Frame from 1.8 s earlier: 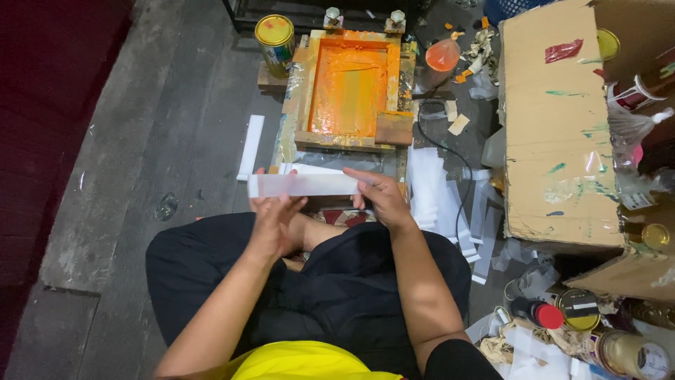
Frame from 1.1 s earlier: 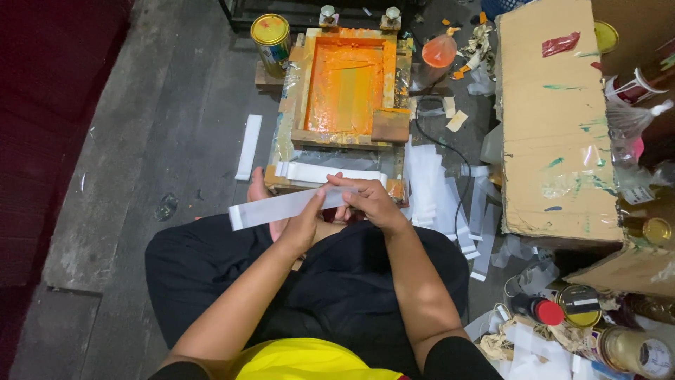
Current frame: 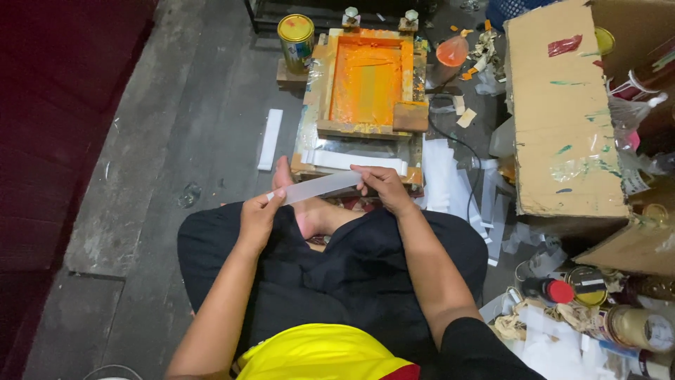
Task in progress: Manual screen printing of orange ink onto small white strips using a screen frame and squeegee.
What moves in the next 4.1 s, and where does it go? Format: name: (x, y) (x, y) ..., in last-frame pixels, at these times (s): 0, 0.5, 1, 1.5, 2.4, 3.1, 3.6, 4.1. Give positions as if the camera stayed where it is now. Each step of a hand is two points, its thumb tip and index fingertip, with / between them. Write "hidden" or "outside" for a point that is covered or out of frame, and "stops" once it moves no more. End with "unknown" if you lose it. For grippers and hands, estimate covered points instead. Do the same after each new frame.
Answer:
translucent white strip: (315, 187) (290, 186) (273, 148) (270, 138) (277, 149) stops
left hand: (286, 195)/(287, 196) (254, 194)/(257, 185) (260, 182)/(262, 176) (268, 174)/(271, 166) (276, 181)/(274, 173) (276, 182)/(277, 165) (284, 191)/(289, 172) (284, 189)/(287, 172)
right hand: (363, 172)/(355, 166) (331, 185)/(331, 178) (286, 125)/(282, 120) (276, 106)/(271, 106) (279, 141)/(280, 125) (278, 148)/(280, 128) (287, 145)/(280, 130) (289, 146)/(280, 129)

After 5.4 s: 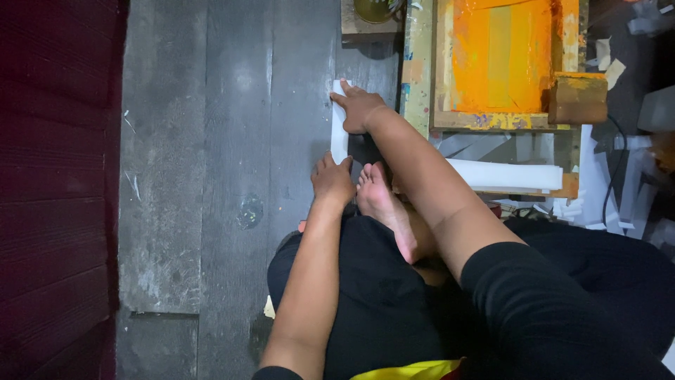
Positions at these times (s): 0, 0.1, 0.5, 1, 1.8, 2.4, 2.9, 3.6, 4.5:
left hand: (351, 184)/(350, 158) (352, 184)/(351, 158) (343, 173)/(350, 157) (340, 164)/(337, 147) (438, 221)/(436, 183) (428, 192)/(430, 150) (432, 185)/(434, 156) (426, 178)/(427, 144) (425, 179)/(428, 144)
right hand: (354, 121)/(333, 92) (353, 120)/(333, 92) (352, 120)/(332, 91) (345, 118)/(329, 93) (517, 191)/(527, 155) (490, 188)/(490, 151) (492, 186)/(490, 160) (492, 181)/(490, 157) (487, 183)/(488, 155)

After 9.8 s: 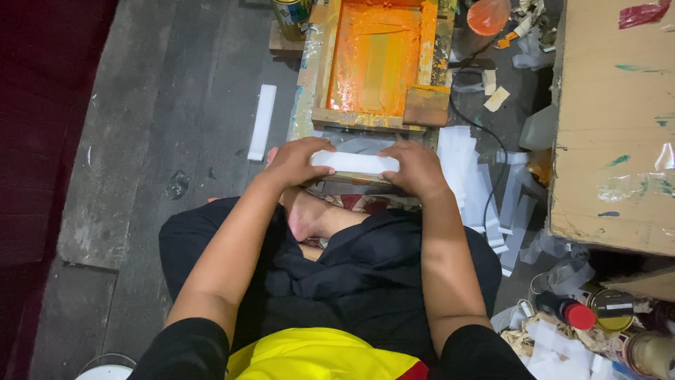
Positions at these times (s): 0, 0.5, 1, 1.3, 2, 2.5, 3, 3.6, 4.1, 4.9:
translucent white strip: hidden hidden (358, 160) (364, 160) (373, 142) (383, 177) (334, 143) (348, 152) stops
left hand: (331, 172)/(334, 151) (329, 175)/(333, 152) (329, 172)/(334, 146) (332, 177)/(333, 147) (309, 157)/(304, 155) (342, 178)/(339, 172) (279, 148)/(274, 144) (287, 159)/(281, 151) (285, 157)/(284, 146) (284, 147)/(298, 130)
right hand: (386, 176)/(381, 156) (384, 174)/(380, 155) (387, 173)/(384, 149) (395, 162)/(396, 138) (427, 157)/(399, 135) (356, 177)/(337, 151) (417, 144)/(397, 132) (395, 155)/(392, 144) (398, 154)/(396, 149) (402, 162)/(412, 123)

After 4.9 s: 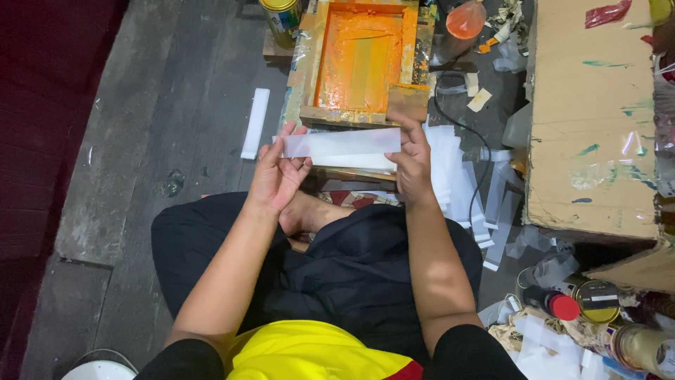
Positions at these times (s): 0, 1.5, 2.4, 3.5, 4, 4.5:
translucent white strip: (339, 142) (335, 155) (332, 150) (346, 149) (337, 136) (338, 104)
left hand: (277, 137)/(291, 124) (288, 148)/(292, 146) (289, 152)/(291, 150) (331, 216)/(338, 196) (326, 204)/(334, 181) (334, 179)/(340, 155)
right hand: (386, 149)/(394, 112) (365, 151)/(349, 133) (381, 141)/(380, 149) (365, 89)/(361, 99) (383, 131)/(386, 87) (380, 129)/(378, 100)

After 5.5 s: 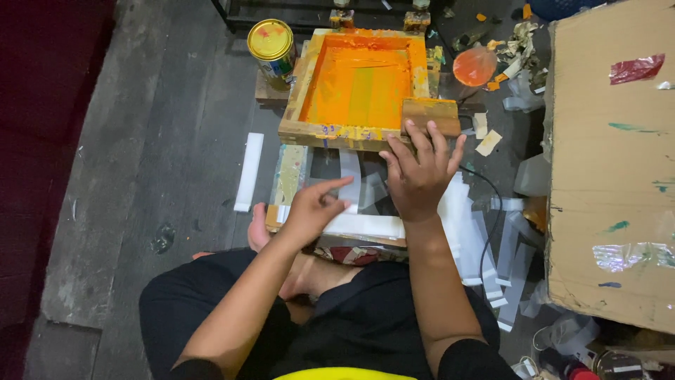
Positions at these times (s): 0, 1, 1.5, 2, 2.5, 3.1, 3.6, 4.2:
translucent white strip: (349, 179) (353, 163) (352, 163) (347, 169) (347, 169) hidden hidden hidden
wooden screen frame with orange ink: (356, 89) (356, 89) (356, 90) (356, 91) (352, 98) (356, 109) stops
wooden squeegee: (430, 116) (429, 117) (429, 117) (428, 119) (419, 130) (409, 162) (405, 165) (404, 166)
left hand: (346, 207)/(350, 182) (366, 213)/(348, 181) (366, 209)/(349, 181) (307, 177)/(298, 159) (302, 177)/(280, 147) (306, 169)/(288, 138) stops
right hand: (381, 146)/(388, 137) (380, 149)/(387, 138) (380, 148)/(387, 138) (379, 149)/(388, 138) (372, 166)/(394, 134) (381, 186)/(388, 141) (374, 193)/(390, 135) (375, 194)/(390, 136)

